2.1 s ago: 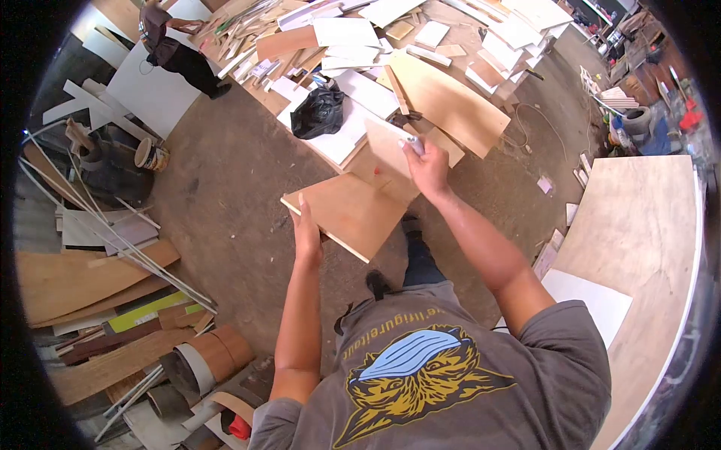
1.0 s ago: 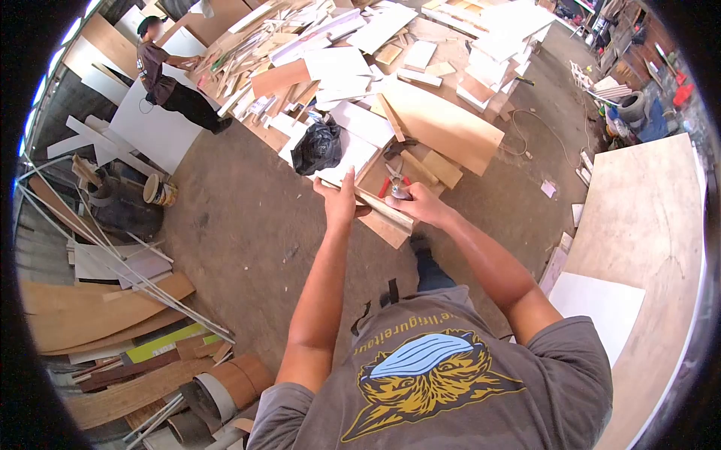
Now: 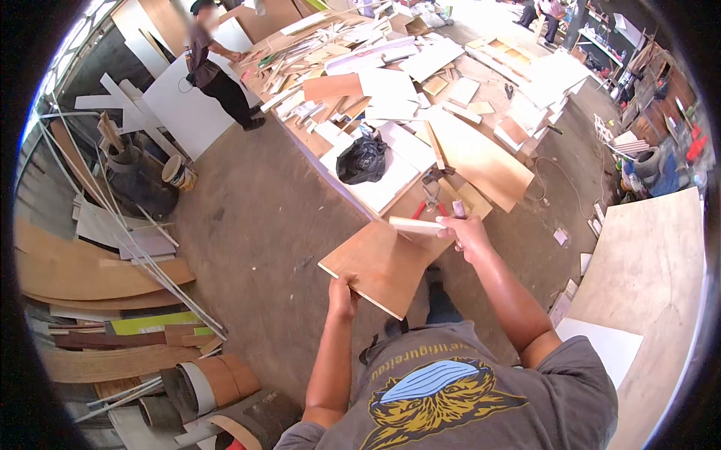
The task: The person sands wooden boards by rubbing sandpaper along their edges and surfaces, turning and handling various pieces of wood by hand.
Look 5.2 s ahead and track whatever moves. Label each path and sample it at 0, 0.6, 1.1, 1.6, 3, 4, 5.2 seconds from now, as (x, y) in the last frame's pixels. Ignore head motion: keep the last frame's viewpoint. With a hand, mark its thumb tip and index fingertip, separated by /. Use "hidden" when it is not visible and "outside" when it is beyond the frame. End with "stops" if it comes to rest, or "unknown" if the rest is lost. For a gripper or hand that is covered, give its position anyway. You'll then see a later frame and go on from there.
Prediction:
wide plywood board: (377, 268) (371, 248) (376, 232) (381, 219) (386, 196) (396, 183) (410, 186)
narrow plywood board: (417, 228) (413, 231) (407, 233) (416, 220) (424, 197) (421, 184) (449, 161)
folded sandpaper: (458, 209) (447, 251) (444, 252) (446, 222) (450, 205) (449, 182) (461, 178)
left hand: (353, 274)/(352, 266) (362, 281)/(365, 274) (374, 281)/(379, 272) (353, 289)/(372, 271) (386, 213)/(387, 213) (392, 177)/(390, 190) (382, 173)/(385, 172)
right hand: (440, 220)/(442, 221) (435, 271)/(434, 260) (431, 261)/(436, 256) (430, 229)/(430, 223) (438, 215)/(440, 203) (441, 185)/(445, 182) (448, 176)/(450, 179)

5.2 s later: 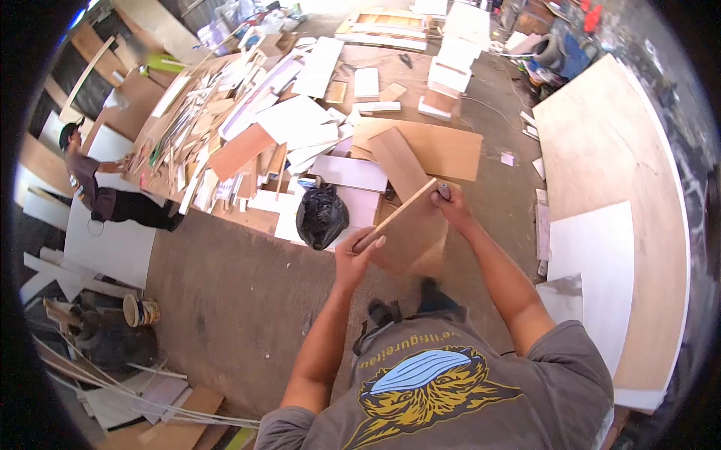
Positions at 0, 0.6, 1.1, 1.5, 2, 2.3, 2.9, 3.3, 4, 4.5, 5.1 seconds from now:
wide plywood board: (406, 228) (430, 227) (435, 235) (434, 237) (423, 234) (418, 238) (432, 236) (439, 238) (434, 231) (440, 231) (440, 223)
folded sandpaper: (443, 190) (455, 181) (448, 192) (447, 197) (425, 221) (425, 218) (441, 216) (451, 200) (444, 211) (452, 187) (439, 235)
left hand: (379, 237)/(376, 231) (409, 240)/(405, 230) (416, 260)/(416, 238) (415, 264)/(418, 232) (411, 258)/(412, 230) (405, 259)/(407, 238) (418, 259)/(417, 236) stops
right hand: (431, 195)/(432, 196) (460, 190)/(456, 172) (455, 203)/(449, 182) (450, 203)/(447, 183) (432, 231)/(424, 217) (432, 230)/(424, 211) (446, 223)/(437, 208) (456, 210)/(451, 193) (449, 217)/(446, 202) (456, 196)/(454, 177) (446, 238)/(442, 227)

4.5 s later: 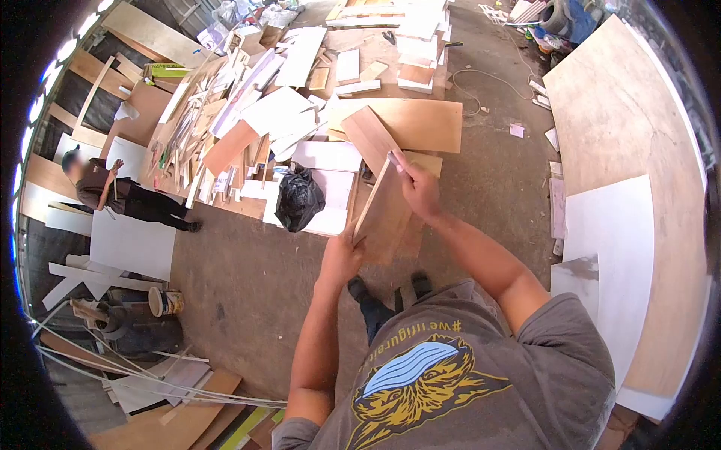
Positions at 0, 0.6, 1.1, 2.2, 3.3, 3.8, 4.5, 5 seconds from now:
folded sandpaper: (394, 161) (370, 212) (385, 177) (382, 195) (402, 176) (382, 193) (380, 190) (373, 205)
left hand: (363, 242)/(361, 218) (362, 242)/(361, 219) (365, 242)/(363, 223) (367, 245)/(365, 217) (378, 246)/(375, 223) (375, 247)/(370, 223) (381, 251)/(377, 238) (376, 244)/(375, 242)
right hand: (401, 170)/(396, 150) (381, 215)/(368, 204) (395, 193)/(382, 169) (395, 206)/(381, 186) (413, 186)/(401, 171) (398, 199)/(382, 187) (392, 199)/(381, 182) (384, 218)/(368, 201)

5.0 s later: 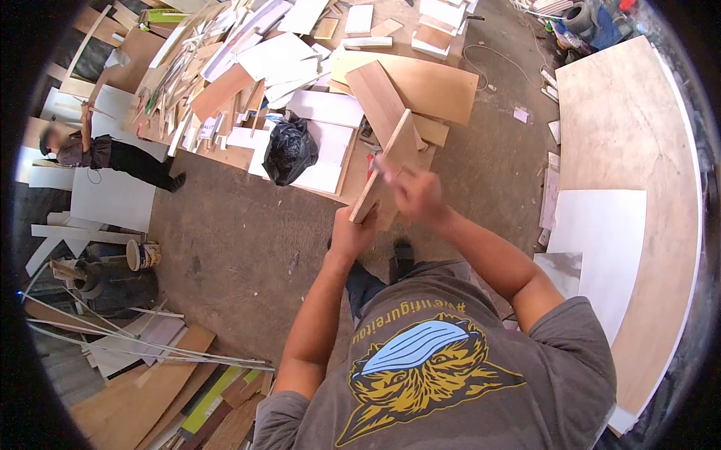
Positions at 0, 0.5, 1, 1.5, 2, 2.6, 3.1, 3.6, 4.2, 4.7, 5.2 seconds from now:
wide plywood board: (389, 161) (389, 165) (387, 158) (381, 157) (385, 161) (390, 162) (389, 169) (387, 163) (389, 176) (399, 172) (404, 169)
folded sandpaper: (381, 165) (351, 215) (361, 185) (372, 153) (344, 208) (402, 131) (415, 117) (379, 152) (387, 164) (375, 187) (358, 220)
left hand: (376, 209)/(375, 207) (371, 210)/(369, 209) (368, 209)/(368, 206) (366, 205)/(366, 206) (367, 205)/(363, 206) (377, 196)/(375, 188) (373, 200)/(370, 194) (371, 201)/(368, 197) (375, 206)/(375, 198) (380, 211)/(382, 200) (381, 209)/(382, 198)
right hand: (391, 182)/(376, 160) (371, 223)/(352, 205) (375, 191)/(360, 175) (387, 169)/(373, 147) (363, 210)/(343, 198) (406, 139)/(402, 123) (417, 126)/(414, 117) (387, 160)/(381, 150) (389, 164)/(399, 165) (373, 192)/(385, 190) (364, 216)/(369, 211)

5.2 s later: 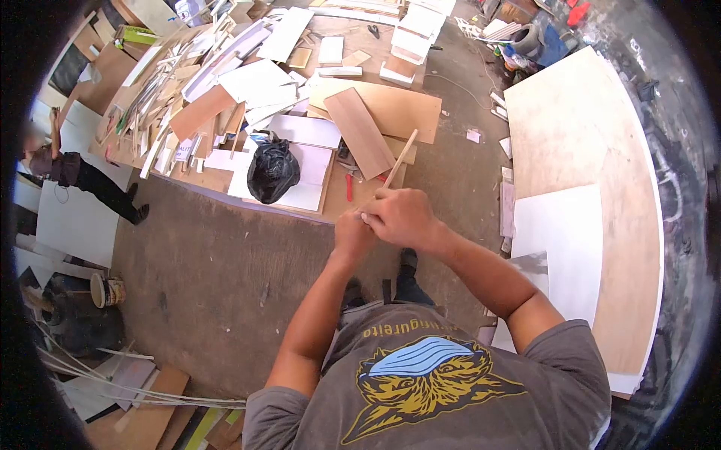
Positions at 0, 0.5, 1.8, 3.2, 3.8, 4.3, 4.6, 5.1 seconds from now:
folded sandpaper: (365, 216) (396, 166) (413, 139) (405, 141) (393, 165) (389, 165) stops
right hand: (372, 211)/(374, 208) (397, 168)/(393, 166) (412, 135)/(410, 135) (408, 144)/(407, 145) (398, 162)/(396, 162) (391, 166)/(388, 164) (396, 161)/(392, 160) (389, 168)/(387, 163)

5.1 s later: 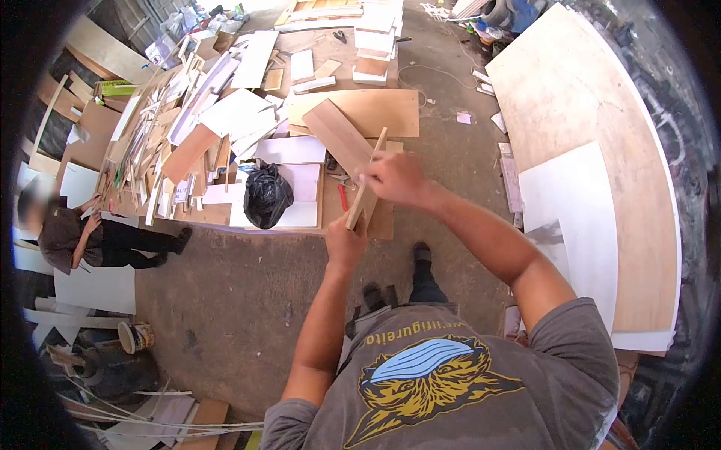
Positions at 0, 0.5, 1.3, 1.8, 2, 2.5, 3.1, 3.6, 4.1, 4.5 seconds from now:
wide plywood board: (367, 186) (384, 184) (382, 177) (370, 174) (371, 176) stops
folded sandpaper: (363, 174) (384, 173) (380, 208) (395, 228) (401, 218) (373, 202) (349, 207) (354, 204) (348, 209) (380, 156)
left hand: (362, 215)/(359, 212) (386, 222)/(375, 206) (374, 175)/(373, 175) (355, 208)/(353, 205) (358, 217)/(357, 211) (349, 231)/(348, 221) (349, 223)/(348, 219) (350, 226)/(349, 220) (356, 218)/(349, 210) (356, 217)/(348, 221)
right hand: (366, 175)/(363, 170) (380, 182)/(392, 175) (383, 224)/(383, 204) (392, 233)/(396, 213) (401, 223)/(402, 206) (381, 212)/(375, 198) (359, 216)/(347, 204) (365, 214)/(351, 203) (360, 221)/(350, 206) (386, 167)/(376, 158)

